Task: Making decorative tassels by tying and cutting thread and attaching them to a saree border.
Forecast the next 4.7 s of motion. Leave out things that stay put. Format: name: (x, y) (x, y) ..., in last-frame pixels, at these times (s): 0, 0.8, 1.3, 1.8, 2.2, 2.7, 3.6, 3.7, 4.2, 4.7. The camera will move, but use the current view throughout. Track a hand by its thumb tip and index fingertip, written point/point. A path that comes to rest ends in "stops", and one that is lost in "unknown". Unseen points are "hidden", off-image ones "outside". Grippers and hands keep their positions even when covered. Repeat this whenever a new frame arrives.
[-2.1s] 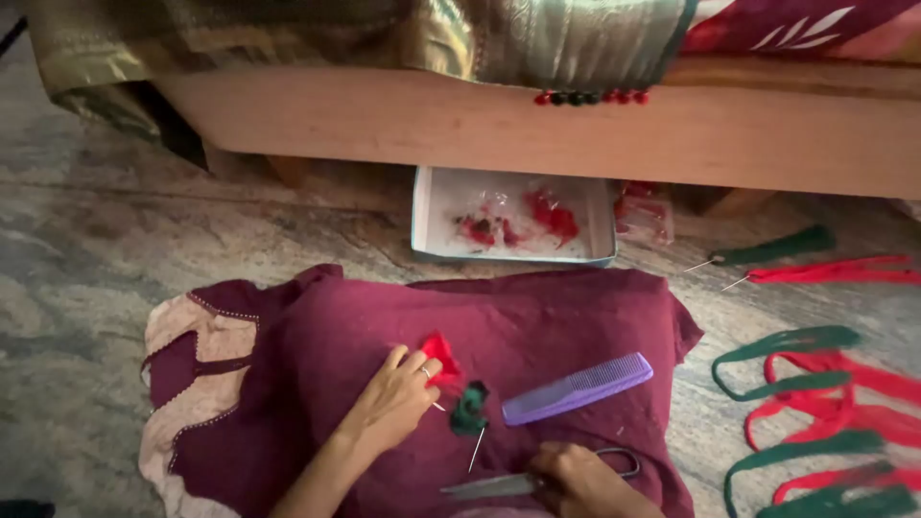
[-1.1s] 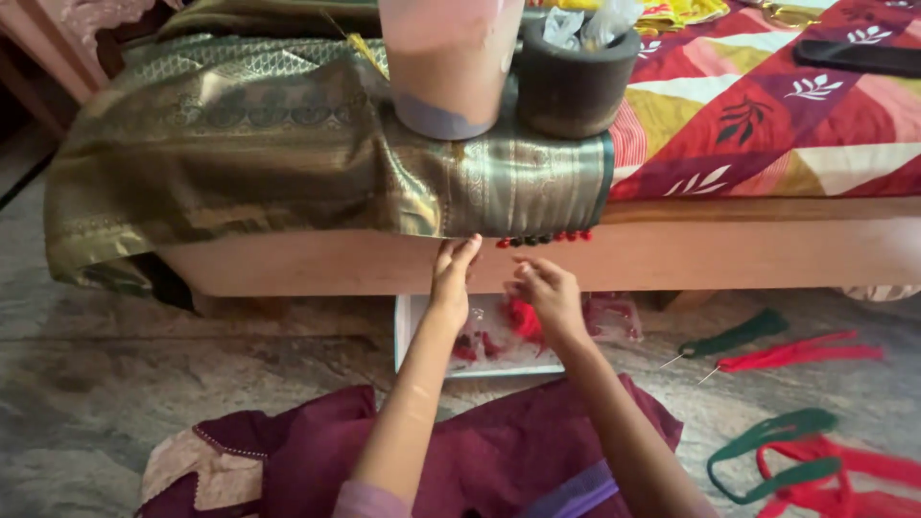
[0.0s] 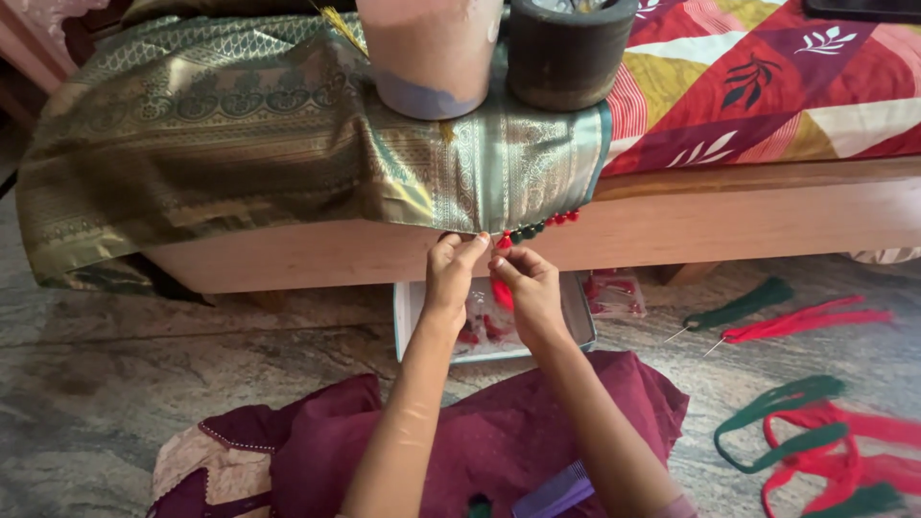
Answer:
red thread tassel: (501, 291) (496, 279) (502, 274) (514, 273) (504, 237) (519, 258) (519, 258) (517, 244) (523, 195) (529, 254)
left hand: (482, 237)/(485, 242) (486, 234)/(489, 238) (493, 210)/(503, 218) (495, 203)/(501, 210) (502, 227)/(495, 215) (516, 229)/(528, 219) (503, 227)/(525, 218) (502, 226)/(526, 219) (514, 226)/(523, 221) (516, 235)/(503, 230)
right hand: (498, 260)/(495, 256) (510, 253)/(533, 233) (502, 238)/(500, 234) (508, 227)/(508, 231) (523, 225)/(525, 223) (531, 202)/(527, 197) (539, 174)/(538, 172) (543, 154)/(540, 153) (544, 123)/(546, 122) (566, 282)/(554, 281)

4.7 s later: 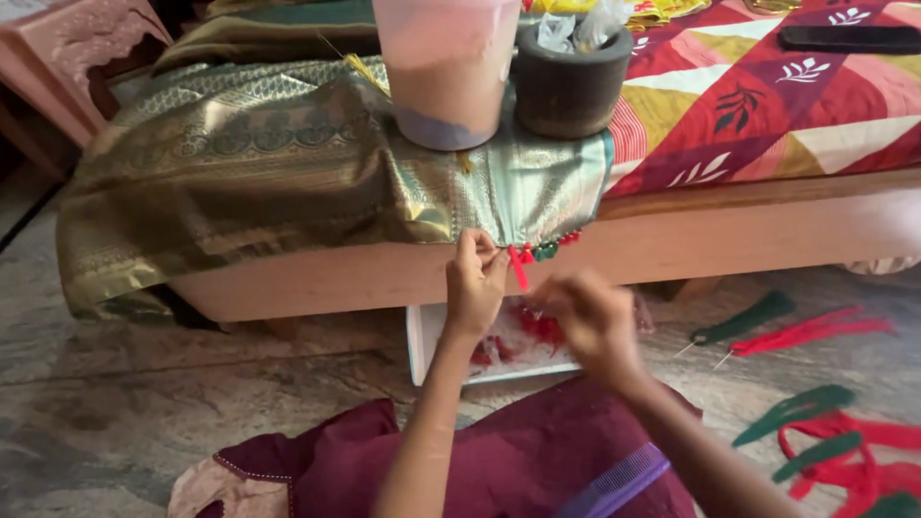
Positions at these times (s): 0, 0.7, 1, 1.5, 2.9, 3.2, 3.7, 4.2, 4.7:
red thread tassel: (518, 269) (500, 269) (493, 264) (496, 267) (493, 277) stops
purple comb: (613, 486) (613, 486) (613, 486) (613, 486) (568, 287) (574, 290) (601, 297) (589, 310) (574, 469)
left hand: (505, 251)/(492, 247) (496, 262)/(482, 274) (483, 266)/(482, 255) (493, 252)/(498, 260) (486, 253)/(495, 257) (486, 253)/(495, 256) (494, 254)/(501, 266) (489, 253)/(499, 268) (491, 265)/(498, 267)
right hand: (554, 295)/(542, 294) (512, 245)/(496, 257) (497, 253)/(491, 264) (496, 269)/(492, 268) (554, 299)/(544, 281) (576, 295)/(557, 283) (561, 274)/(540, 273) (558, 300)/(541, 300) (530, 352)/(523, 332)

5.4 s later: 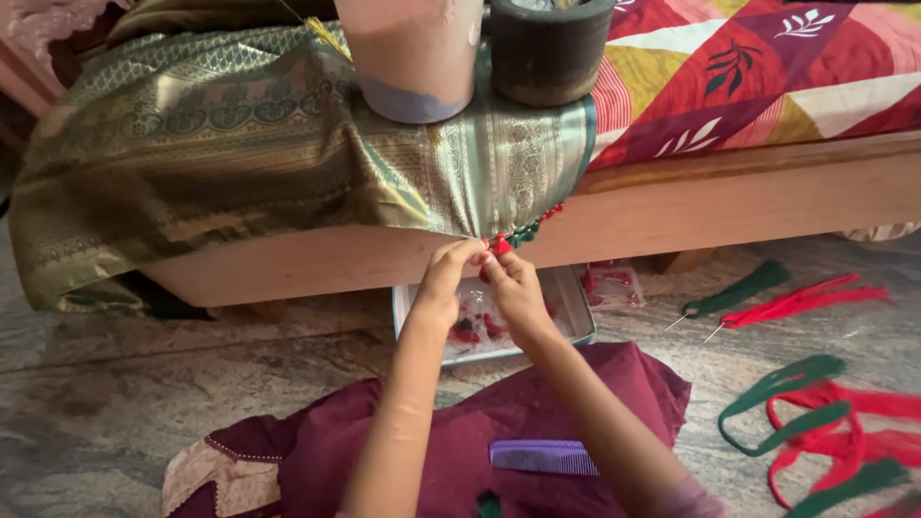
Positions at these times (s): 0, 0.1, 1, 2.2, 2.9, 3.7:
right hand: (487, 256)/(477, 264) (487, 258)/(477, 267) (454, 135)/(452, 118) (455, 134)/(455, 127) (470, 142)/(465, 136) (453, 146)/(451, 139)

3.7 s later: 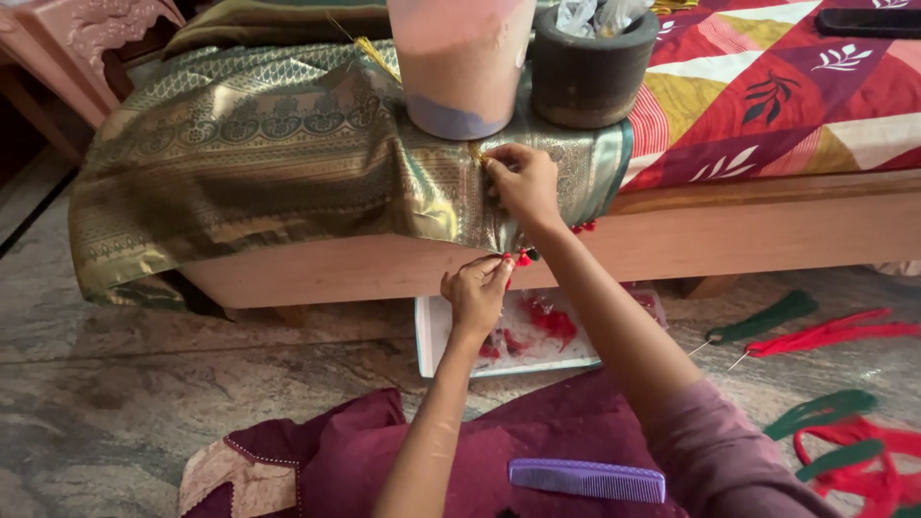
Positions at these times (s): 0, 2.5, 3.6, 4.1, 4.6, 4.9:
gold thread strand: (482, 160) hidden hidden hidden hidden (756, 505)

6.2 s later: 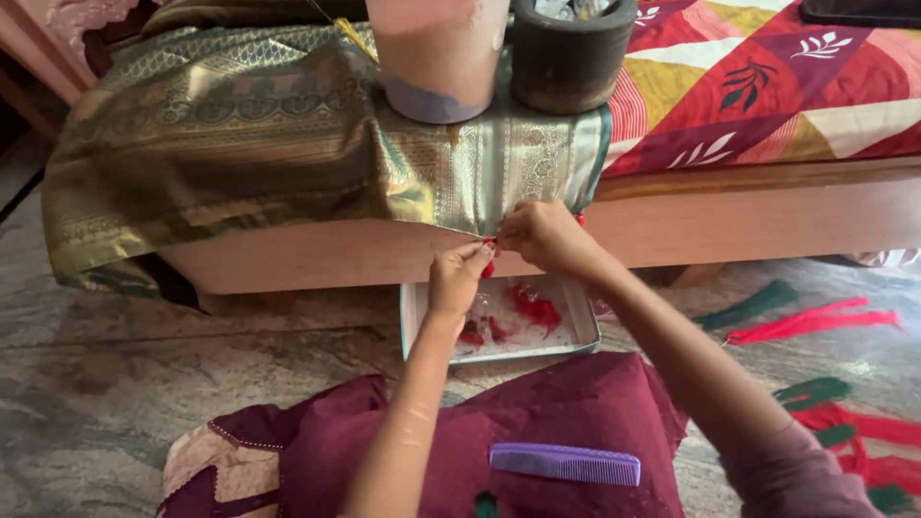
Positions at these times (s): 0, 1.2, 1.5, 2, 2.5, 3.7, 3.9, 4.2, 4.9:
red thread tassel: (488, 262) (492, 273) (487, 259) (482, 258) (479, 254) stops
gold thread strand: (494, 239) (494, 254) (495, 248) hidden hidden hidden hidden (474, 243) (478, 240)
left hand: (490, 249)/(499, 251) (488, 258)/(499, 257) (486, 254)/(495, 255) (480, 258)/(479, 254) (476, 255)/(483, 256) (475, 253)/(476, 253) stops
right hand: (509, 240)/(502, 235) (503, 263)/(498, 256) (518, 257)/(502, 247) (459, 232)/(462, 229) (487, 261)/(487, 251) (457, 228)/(462, 228) (476, 235)/(466, 233) (486, 248)/(476, 237) (489, 248)/(481, 239)

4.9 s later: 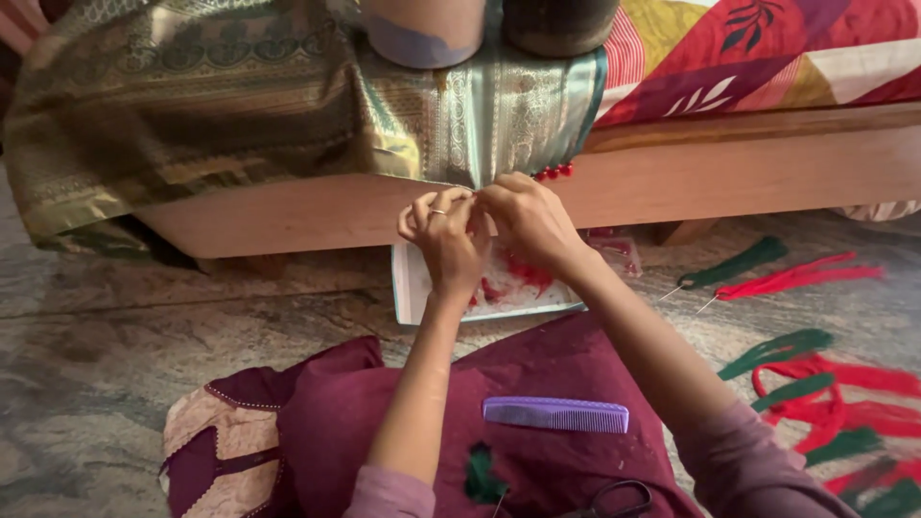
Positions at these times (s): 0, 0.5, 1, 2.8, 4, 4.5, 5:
left hand: (479, 204)/(477, 204) (478, 201)/(481, 211) (485, 202)/(482, 203) (488, 210)/(489, 213) (479, 185)/(487, 195) (499, 209)/(497, 215) (488, 197)/(491, 206)

